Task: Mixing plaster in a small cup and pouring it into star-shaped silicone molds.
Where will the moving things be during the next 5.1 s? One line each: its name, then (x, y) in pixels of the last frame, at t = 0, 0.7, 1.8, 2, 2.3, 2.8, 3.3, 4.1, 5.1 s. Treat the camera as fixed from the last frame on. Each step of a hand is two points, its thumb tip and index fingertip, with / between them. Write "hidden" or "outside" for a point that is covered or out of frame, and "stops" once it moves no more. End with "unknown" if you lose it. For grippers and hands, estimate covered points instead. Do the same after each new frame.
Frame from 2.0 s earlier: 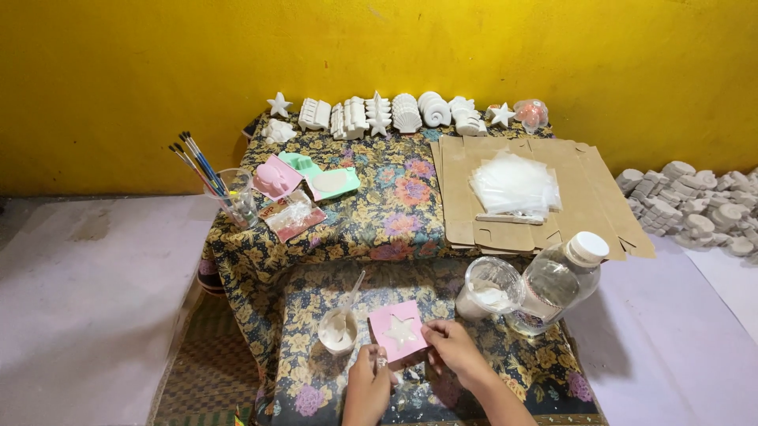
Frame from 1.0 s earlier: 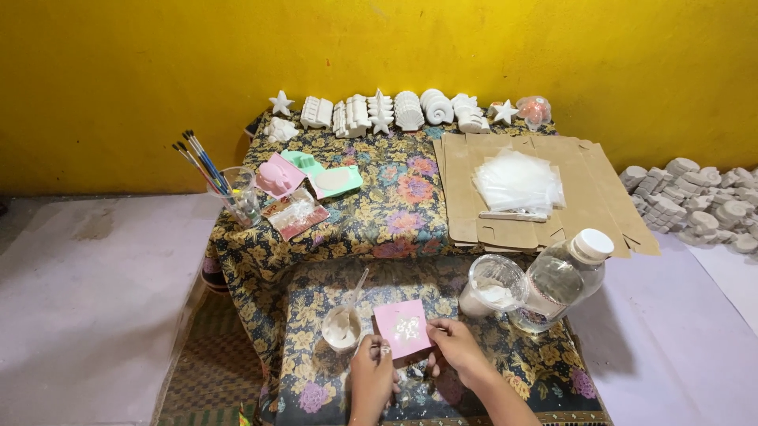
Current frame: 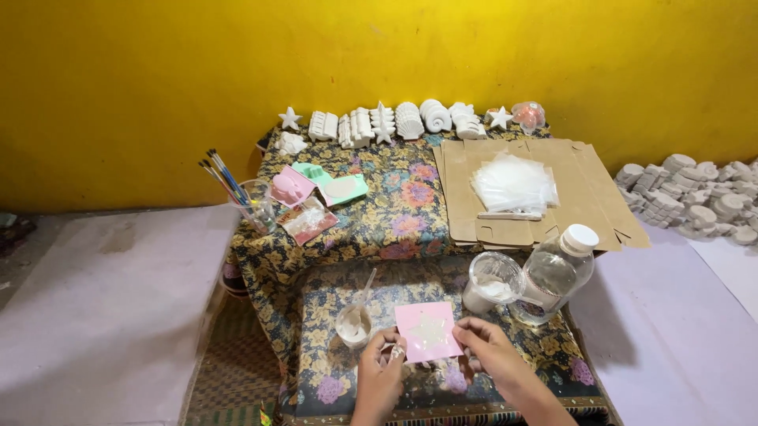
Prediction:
pink star silicone mold: (428, 331) (369, 213) stops
small plastic mixing cup: (353, 325) (353, 325) (353, 325) (355, 330) (363, 328) (378, 323) (432, 314) (447, 319) (422, 329)
plastic powder spoon: (514, 295) (514, 295) (514, 295) (514, 295) (514, 292) (507, 292) (507, 294) (472, 324) (518, 294)
left hand: (404, 344)/(405, 348) (352, 224)/(355, 225) (364, 349)/(324, 333) (370, 343)/(344, 324) (378, 346)/(359, 318) (406, 334)/(387, 304) (457, 336)/(423, 303) (461, 335)/(440, 301) (444, 344)/(429, 313)
right hand: (452, 332)/(450, 341) (386, 209)/(392, 220) (534, 307)/(537, 320) (516, 314)/(533, 291) (523, 283)/(514, 283) (526, 290)/(509, 293) (524, 292)/(507, 296) (496, 329)/(483, 322) (454, 312)/(466, 283)

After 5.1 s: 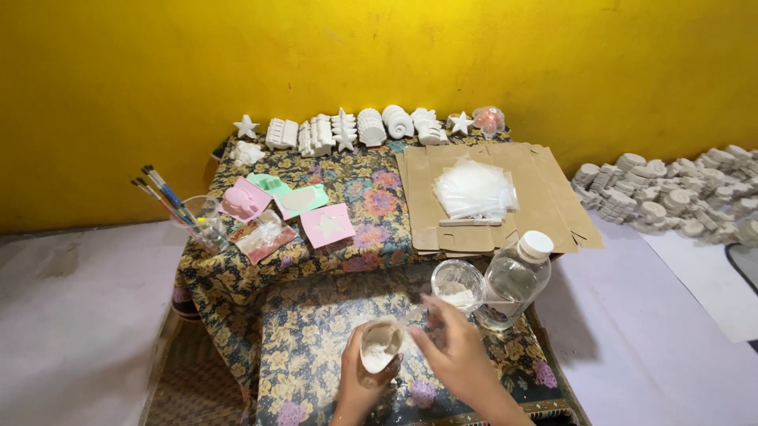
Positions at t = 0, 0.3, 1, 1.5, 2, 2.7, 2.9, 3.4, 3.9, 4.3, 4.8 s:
small plastic mixing cup: (380, 346) (367, 351) (371, 351) (369, 350) (366, 350) (363, 351) (368, 353) (361, 348) (363, 347) (361, 351) (357, 344)
clear plastic mixing spoon: (406, 319) (374, 339) (364, 337) (362, 347) (372, 338) (358, 347) (364, 334) (351, 345) (357, 341) (352, 354) (350, 344)
left hand: (404, 359)/(388, 327) (387, 359)/(379, 328) (389, 366)/(378, 330) (390, 360)/(376, 332) (391, 359)/(369, 328) (390, 357)/(361, 326) (388, 358)/(365, 328) (387, 354)/(359, 323) (377, 346)/(358, 329) (389, 361)/(372, 330) (376, 345)/(355, 324)
right hand: (410, 328)/(423, 295) (397, 342)/(384, 341) (392, 343)/(382, 339) (389, 361)/(372, 354) (409, 349)/(389, 349) (385, 351)/(377, 353) (391, 347)/(382, 343) (378, 360)/(361, 354) (370, 357)/(370, 346) (387, 363)/(366, 363) (383, 355)/(365, 355)

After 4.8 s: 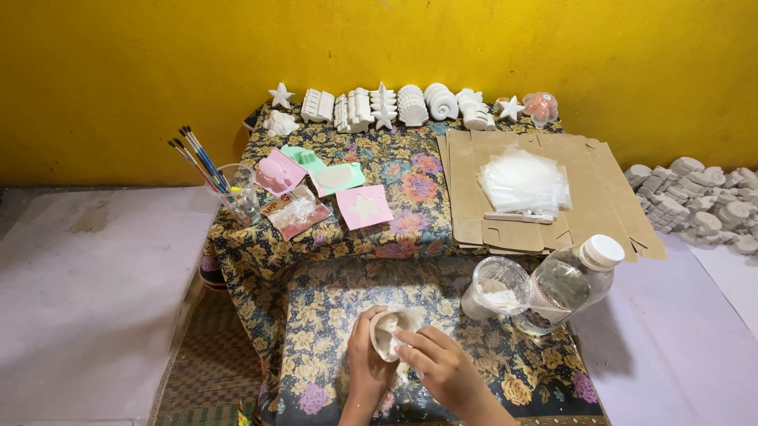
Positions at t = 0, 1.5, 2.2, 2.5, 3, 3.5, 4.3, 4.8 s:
small plastic mixing cup: (392, 335) (393, 341) (401, 343) (393, 338) (392, 335) (385, 332) (374, 321) (365, 328)
clear plastic mixing spoon: (394, 337) (406, 330) (404, 343) (405, 340) (411, 334) (407, 335) (423, 343) (395, 295)
left hand: (412, 338)/(389, 313) (416, 340)/(390, 312) (423, 354)/(400, 317) (410, 342)/(389, 313) (399, 332)/(374, 312) (408, 333)/(378, 310) (385, 335)/(368, 310) (387, 348)/(345, 318)
right hand: (418, 348)/(399, 346) (427, 341)/(417, 336) (431, 353)/(413, 359) (429, 353)/(410, 351) (421, 325)/(413, 341) (429, 341)/(417, 338) (409, 354)/(423, 350) (323, 211)/(331, 203)

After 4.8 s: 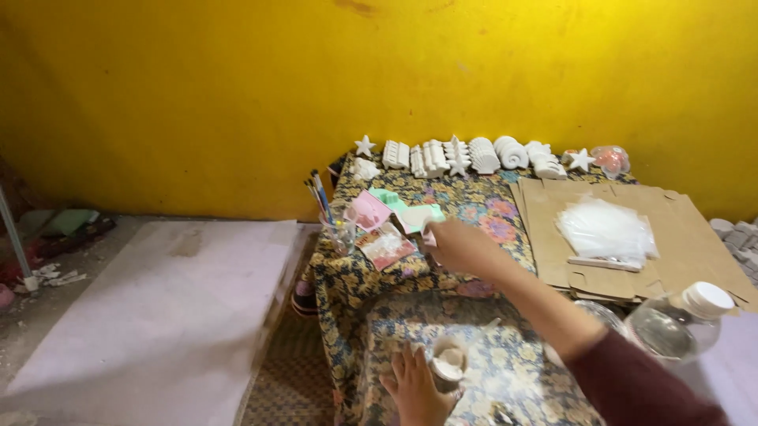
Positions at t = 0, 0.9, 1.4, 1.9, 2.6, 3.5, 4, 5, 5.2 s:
small plastic mixing cup: (448, 364) (448, 364) (448, 364) (448, 364) (447, 359) (505, 385) (502, 387) (490, 370) (488, 369)
clear plastic mixing spoon: (486, 329) (486, 329) (486, 329) (486, 329) (486, 329) (535, 369) (529, 387) (522, 381) (520, 374)
green silicone mold with irregular cavity: (387, 200) (393, 168) (505, 299) (556, 386) (537, 380) (577, 365) stops
left hand: (466, 389)/(420, 354) (420, 364)/(426, 360) (478, 378)/(437, 338) (525, 393)/(509, 411) (470, 375)/(434, 352) (531, 386)/(500, 358) (526, 393)/(498, 357) (501, 376)/(475, 349) (504, 377)/(476, 349)
right hand: (421, 246)/(426, 240) (414, 159)/(414, 161) (518, 285)/(518, 287) (611, 363)/(560, 383) (544, 378)/(554, 360) (542, 375)/(552, 387) (555, 415)/(546, 408) (539, 374)/(535, 378) (548, 368)/(544, 373)

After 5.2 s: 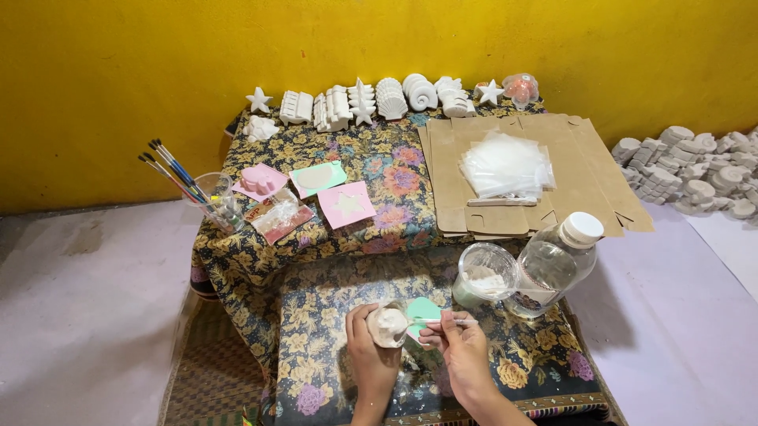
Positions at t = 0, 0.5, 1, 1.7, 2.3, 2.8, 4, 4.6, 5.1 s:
small plastic mixing cup: (388, 324) (372, 322) (385, 330) (386, 336) (388, 335) (387, 352) (401, 334) (383, 325) (387, 327)
clear plastic mixing spoon: (424, 322) (453, 319) (461, 329) (442, 340) (467, 344) (393, 374) (436, 329) (455, 326) (439, 342)
left hand: (405, 329)/(376, 307) (394, 337)/(372, 307) (412, 343)/(395, 318) (412, 352)/(393, 323) (405, 347)/(388, 317) (409, 348)/(383, 325) (409, 337)/(382, 311) (406, 343)/(369, 308) (406, 346)/(371, 308)
right hand: (446, 313)/(444, 318) (480, 315)/(472, 315) (481, 320)/(478, 322) (447, 349)/(441, 342) (480, 355)/(475, 350) (398, 409)/(403, 398) (464, 317)/(456, 318) (465, 321)/(462, 327) (448, 349)/(443, 345)

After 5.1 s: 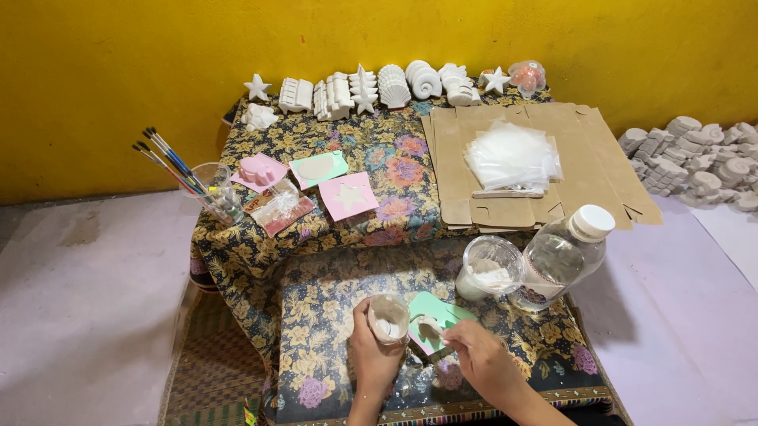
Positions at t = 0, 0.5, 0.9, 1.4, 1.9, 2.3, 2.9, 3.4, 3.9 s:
small plastic mixing cup: (388, 319) (391, 321) (392, 322) (392, 324) (391, 344) (383, 350) (395, 350) stops
clear plastic mixing spoon: (442, 335) (449, 330) (449, 332) (468, 315) (395, 354) (403, 343) (411, 354) (406, 348) (395, 345)
left hand: (408, 339)/(372, 301) (410, 338)/(377, 301) (409, 337)/(377, 301) (411, 340)/(379, 302) (408, 340)/(389, 314) (416, 350)/(381, 317) (423, 353)/(391, 316) (411, 344)/(382, 318) (414, 346)/(384, 315)
right hand: (451, 342)/(446, 338) (457, 329)/(454, 332) (471, 332)/(457, 332) (481, 320)/(473, 314) (395, 376)/(397, 373) (430, 368)/(418, 359) (440, 363)/(429, 369) (437, 368)/(421, 367) (421, 355)/(408, 363)

